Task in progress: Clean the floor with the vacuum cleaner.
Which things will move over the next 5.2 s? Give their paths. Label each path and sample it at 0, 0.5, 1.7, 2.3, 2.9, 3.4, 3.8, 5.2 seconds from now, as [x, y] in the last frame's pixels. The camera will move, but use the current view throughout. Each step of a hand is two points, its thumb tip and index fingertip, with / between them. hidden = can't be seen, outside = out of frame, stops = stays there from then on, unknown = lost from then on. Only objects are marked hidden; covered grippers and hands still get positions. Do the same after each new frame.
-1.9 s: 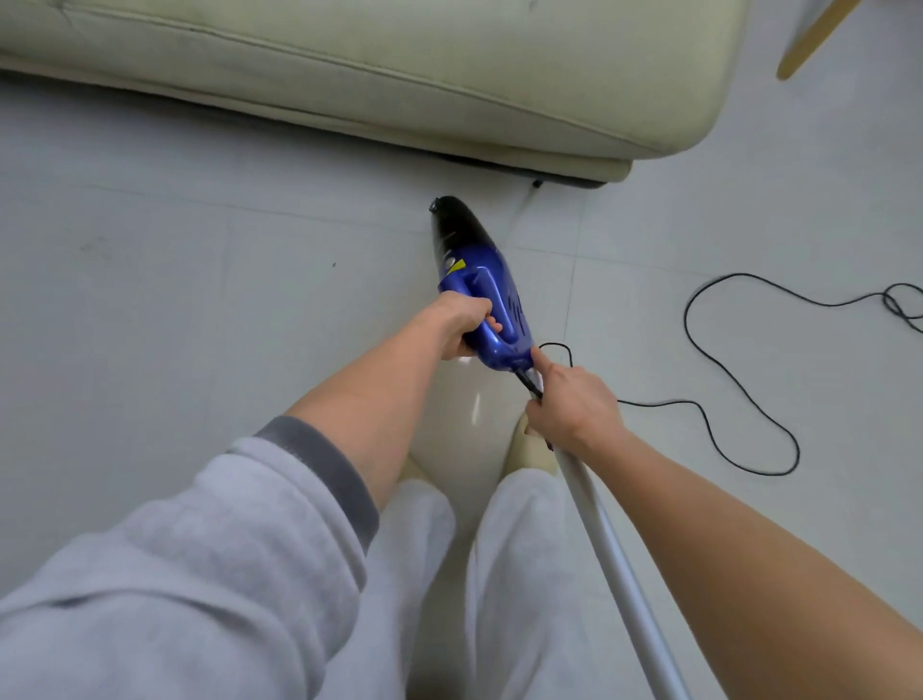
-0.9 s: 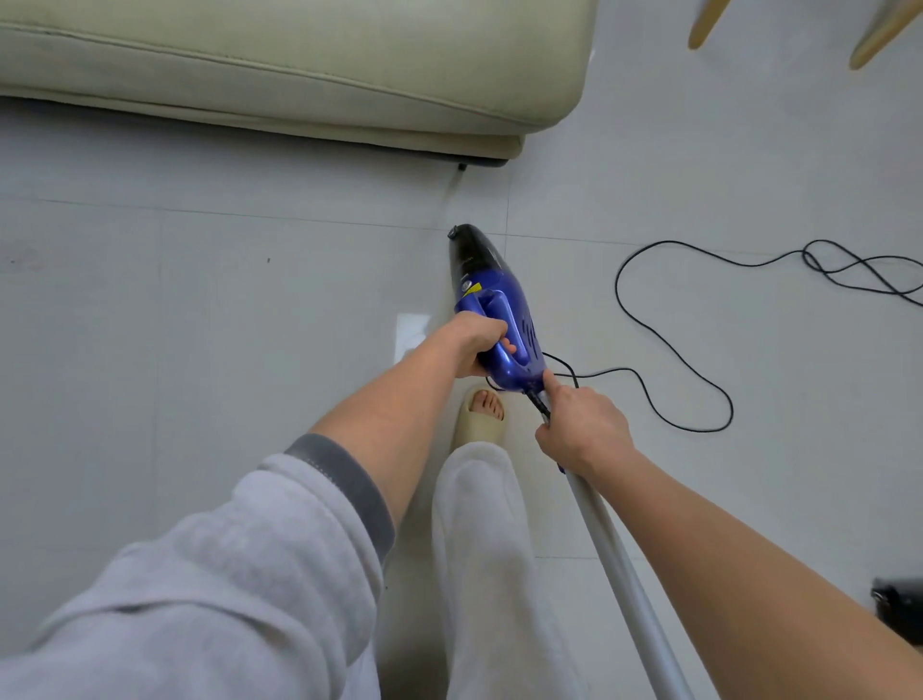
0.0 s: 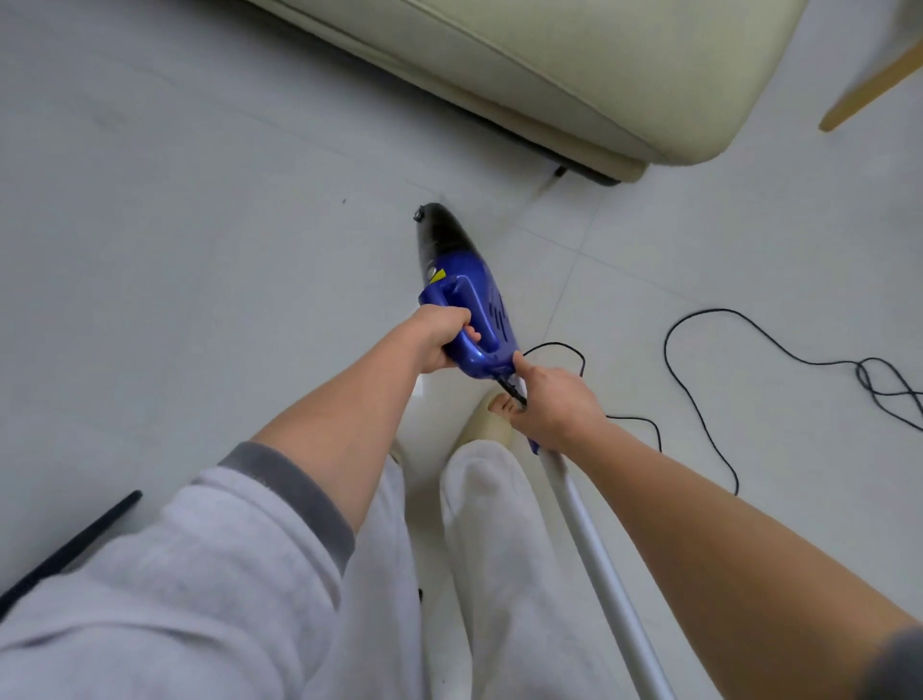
blue corded stick vacuum cleaner: [470, 305] [348, 290] [94, 289] [152, 173] [149, 147] [84, 246] [51, 326] [14, 270]
left hand: [465, 326]/[474, 325] [352, 315]/[355, 312] [122, 309]/[109, 303] [178, 198]/[170, 186] [173, 176]/[165, 164] [110, 260]/[98, 260] [77, 337]/[73, 337] [42, 289]/[53, 285]
right hand: [513, 402]/[511, 350] [418, 381]/[405, 333] [191, 329]/[164, 292] [260, 187]/[216, 158] [258, 175]/[219, 144] [185, 249]/[143, 226] [141, 318]/[97, 299] [99, 242]/[54, 231]

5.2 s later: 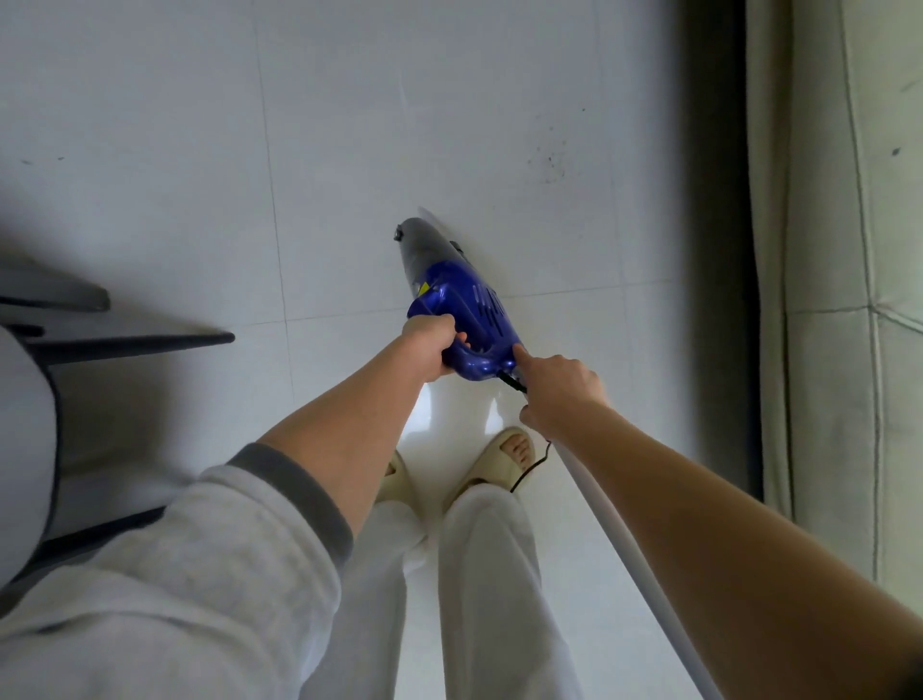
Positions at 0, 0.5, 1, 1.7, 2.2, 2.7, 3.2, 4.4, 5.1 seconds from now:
blue corded stick vacuum cleaner: [461, 310] [558, 314] [565, 304] [609, 335] [657, 371] [670, 361] [592, 290] [442, 197] [491, 268]
left hand: [454, 336]/[455, 326] [545, 333]/[543, 329] [551, 322]/[551, 315] [590, 353]/[592, 345] [635, 383]/[636, 379] [653, 373]/[646, 368] [571, 305]/[576, 302] [426, 215]/[434, 211] [471, 288]/[479, 282]
right hand: [532, 394]/[515, 334] [619, 412]/[604, 352] [612, 410]/[602, 352] [647, 442]/[646, 376] [675, 489]/[679, 428] [689, 481]/[697, 418] [605, 401]/[620, 342] [459, 306]/[470, 251] [506, 384]/[516, 334]

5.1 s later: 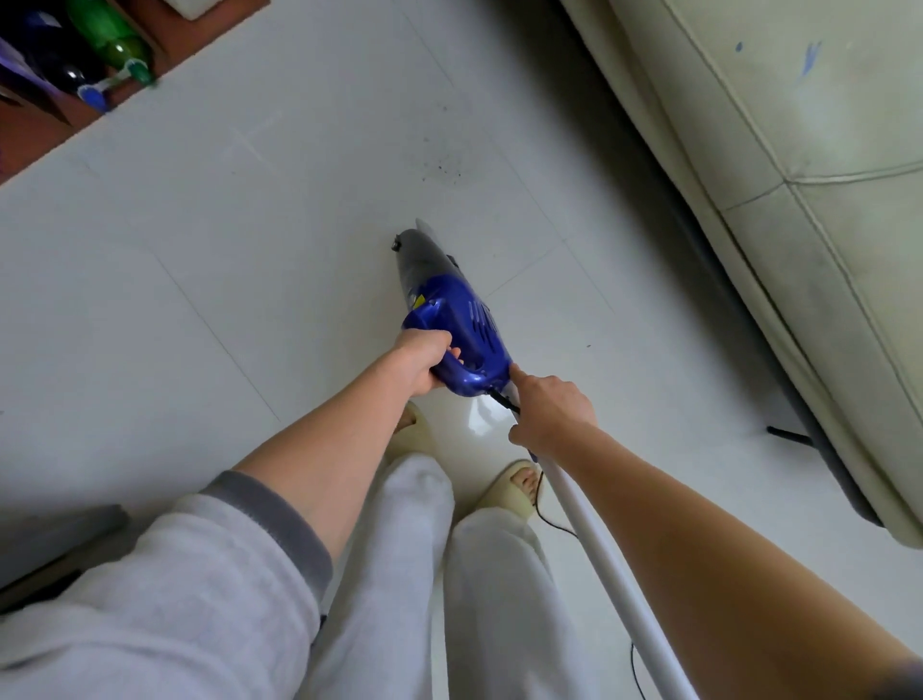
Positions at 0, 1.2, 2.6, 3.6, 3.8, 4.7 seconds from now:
blue corded stick vacuum cleaner: [457, 325] [536, 357] [542, 380] [359, 466] [376, 471] [578, 467]
left hand: [449, 350]/[451, 338] [522, 379]/[524, 369] [533, 399]/[533, 387] [360, 486]/[364, 472] [380, 494]/[383, 478] [572, 485]/[577, 479]
right hand: [527, 420]/[510, 369] [607, 447]/[587, 398] [614, 462]/[598, 423] [445, 542]/[422, 498] [464, 547]/[441, 500] [656, 559]/[631, 503]

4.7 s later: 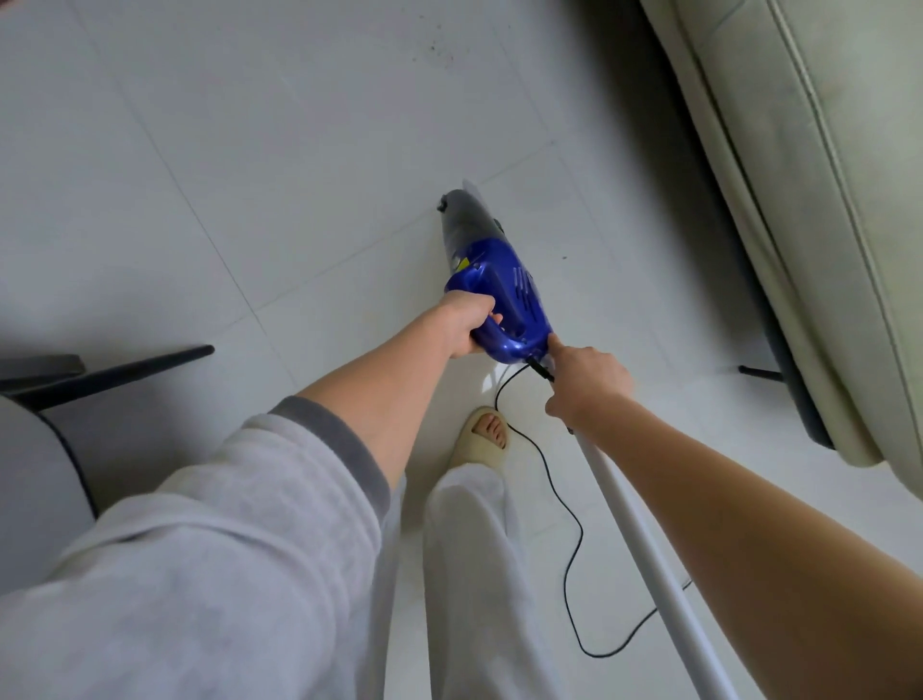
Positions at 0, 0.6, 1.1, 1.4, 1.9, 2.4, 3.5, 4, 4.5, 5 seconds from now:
blue corded stick vacuum cleaner: [499, 292] [446, 289] [562, 242] [528, 192] [483, 95] [538, 73] outside [467, 44] [476, 17] outside
left hand: [492, 313]/[499, 308] [436, 312]/[440, 302] [553, 256]/[555, 258] [513, 204]/[516, 209] [464, 107]/[466, 120] [515, 85]/[516, 97] outside [447, 46]/[456, 63] [457, 21]/[466, 31] [476, 6]/[485, 14]
right hand: [564, 387]/[551, 337] [514, 374]/[498, 333] [596, 353]/[593, 303] [540, 304]/[550, 259] [495, 199]/[499, 170] [546, 176]/[552, 145] [396, 12]/[434, 3] [377, 113]/[410, 108] [400, 94]/[432, 86] [441, 75]/[468, 69]

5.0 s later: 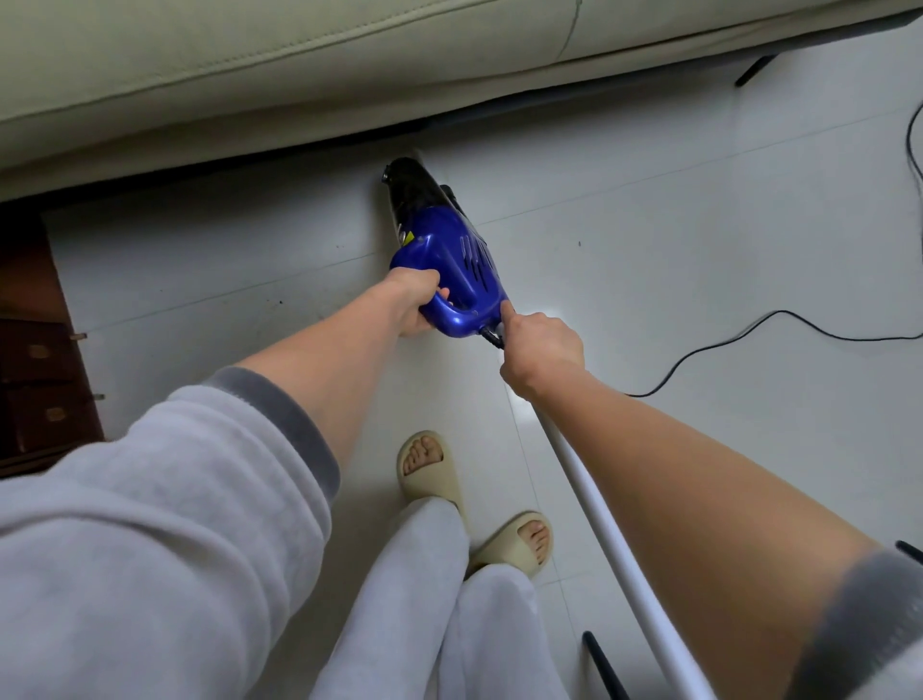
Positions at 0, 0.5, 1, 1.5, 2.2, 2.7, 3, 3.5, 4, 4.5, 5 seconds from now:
blue corded stick vacuum cleaner: [447, 263] [439, 267] [455, 282] [489, 311] [486, 383] [495, 413] [413, 473] [285, 568] [226, 617] [181, 668] outside
left hand: [438, 290]/[442, 282] [425, 297]/[428, 288] [445, 311]/[453, 302] [481, 332]/[477, 324] [475, 404]/[474, 391] [489, 435]/[483, 420] [404, 495]/[408, 481] [285, 586]/[297, 562] [237, 634]/[251, 603] [197, 679]/[212, 647] outside
right hand: [527, 347]/[512, 315] [513, 347]/[497, 304] [531, 362]/[516, 328] [568, 415]/[549, 376] [571, 496]/[554, 453] [591, 538]/[571, 488] [492, 598]/[481, 541] outside/[362, 631] outside/[307, 667] outside/[264, 698] outside

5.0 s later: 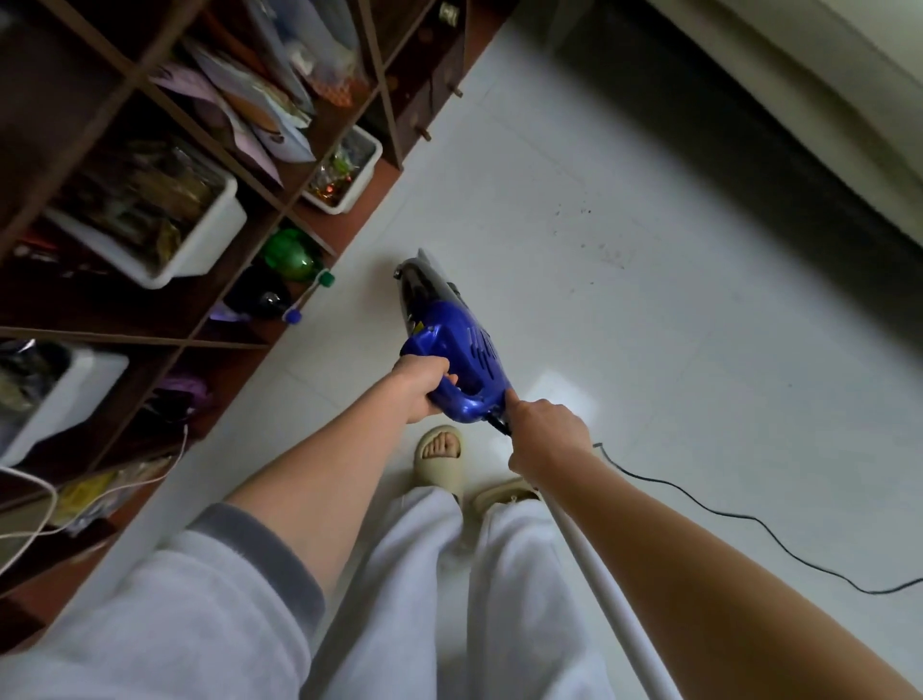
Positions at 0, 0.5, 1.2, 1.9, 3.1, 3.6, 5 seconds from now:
blue corded stick vacuum cleaner: [457, 354] [404, 333] [458, 437] [477, 459] [480, 364] [454, 374] [555, 388]
left hand: [447, 376]/[449, 366] [402, 350]/[403, 340] [456, 460]/[455, 443] [474, 486]/[464, 462] [478, 384]/[472, 374] [448, 398]/[444, 385] [542, 404]/[539, 397]
right hand: [526, 433]/[508, 392] [484, 401]/[467, 367] [555, 506]/[530, 472] [580, 515]/[556, 492] [568, 423]/[540, 390] [548, 426]/[513, 389] [625, 502]/[604, 444]

